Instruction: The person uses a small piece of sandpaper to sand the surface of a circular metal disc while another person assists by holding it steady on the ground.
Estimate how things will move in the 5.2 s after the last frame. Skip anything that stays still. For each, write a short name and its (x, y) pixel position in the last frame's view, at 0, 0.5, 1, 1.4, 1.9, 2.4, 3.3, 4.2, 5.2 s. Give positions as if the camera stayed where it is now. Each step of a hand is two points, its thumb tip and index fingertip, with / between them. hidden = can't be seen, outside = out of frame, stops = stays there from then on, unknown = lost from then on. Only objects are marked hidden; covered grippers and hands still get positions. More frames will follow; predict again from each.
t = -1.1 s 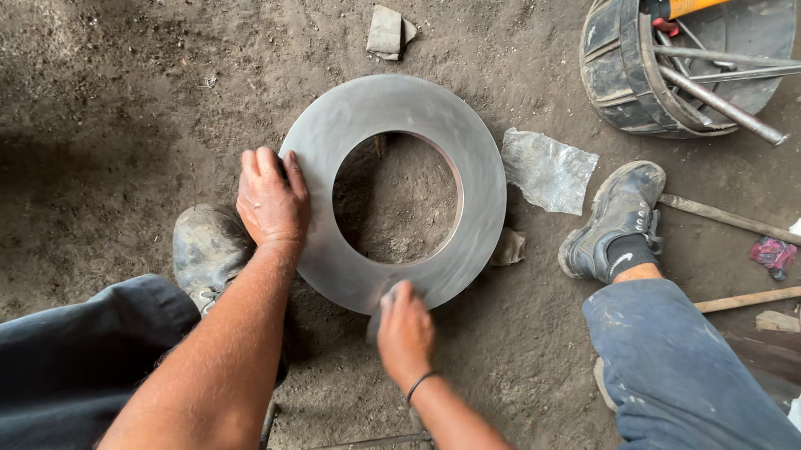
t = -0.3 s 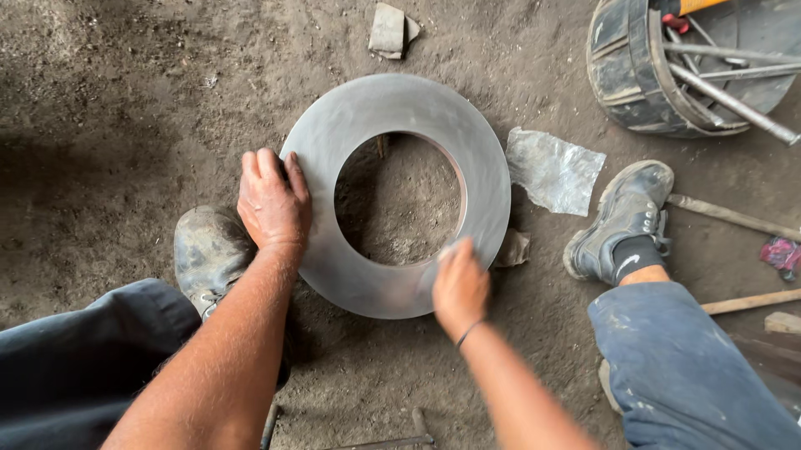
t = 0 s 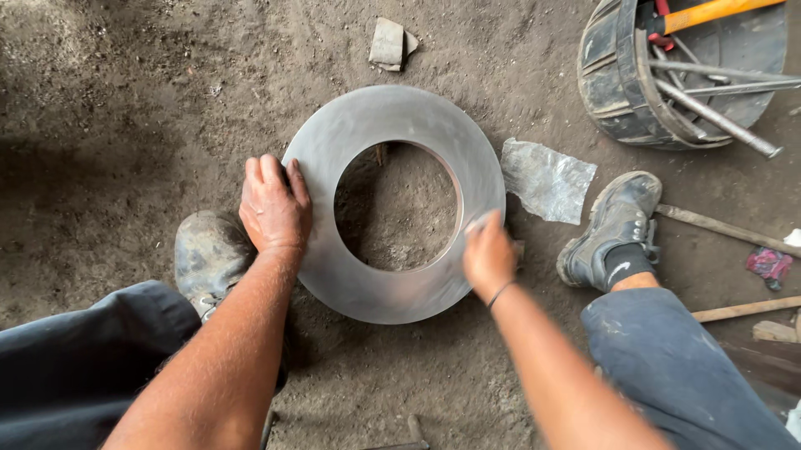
small dark gray piece of sandpaper: (473, 240) (468, 238) (432, 281) (436, 278) (480, 233) (475, 246) (492, 225) (474, 279) (484, 234)
right hand: (471, 226)/(481, 222) (476, 212)/(487, 213) (443, 258)/(452, 262) (441, 261)/(450, 261) (485, 214)/(497, 212) (482, 223)/(492, 227) (493, 206)/(500, 204) (478, 257)/(483, 255) (483, 215)/(488, 214)

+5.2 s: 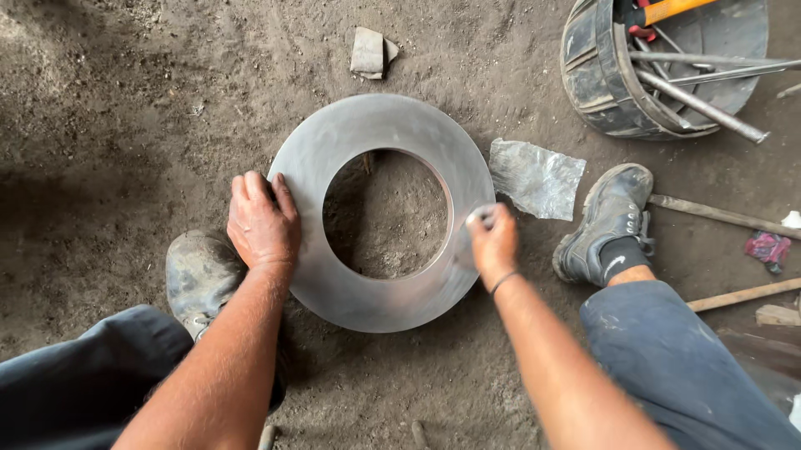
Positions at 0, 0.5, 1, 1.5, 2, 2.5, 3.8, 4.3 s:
small dark gray piece of sandpaper: (471, 238) (469, 237) (462, 244) (446, 298) (451, 286) (469, 252) (452, 292) (462, 238)
right hand: (469, 219)/(474, 218) (473, 212)/(479, 211) (460, 227)/(463, 226) (446, 279)/(451, 278) (454, 263)/(458, 262) (470, 232)/(474, 232) (453, 276)/(456, 272) (457, 219)/(460, 216)

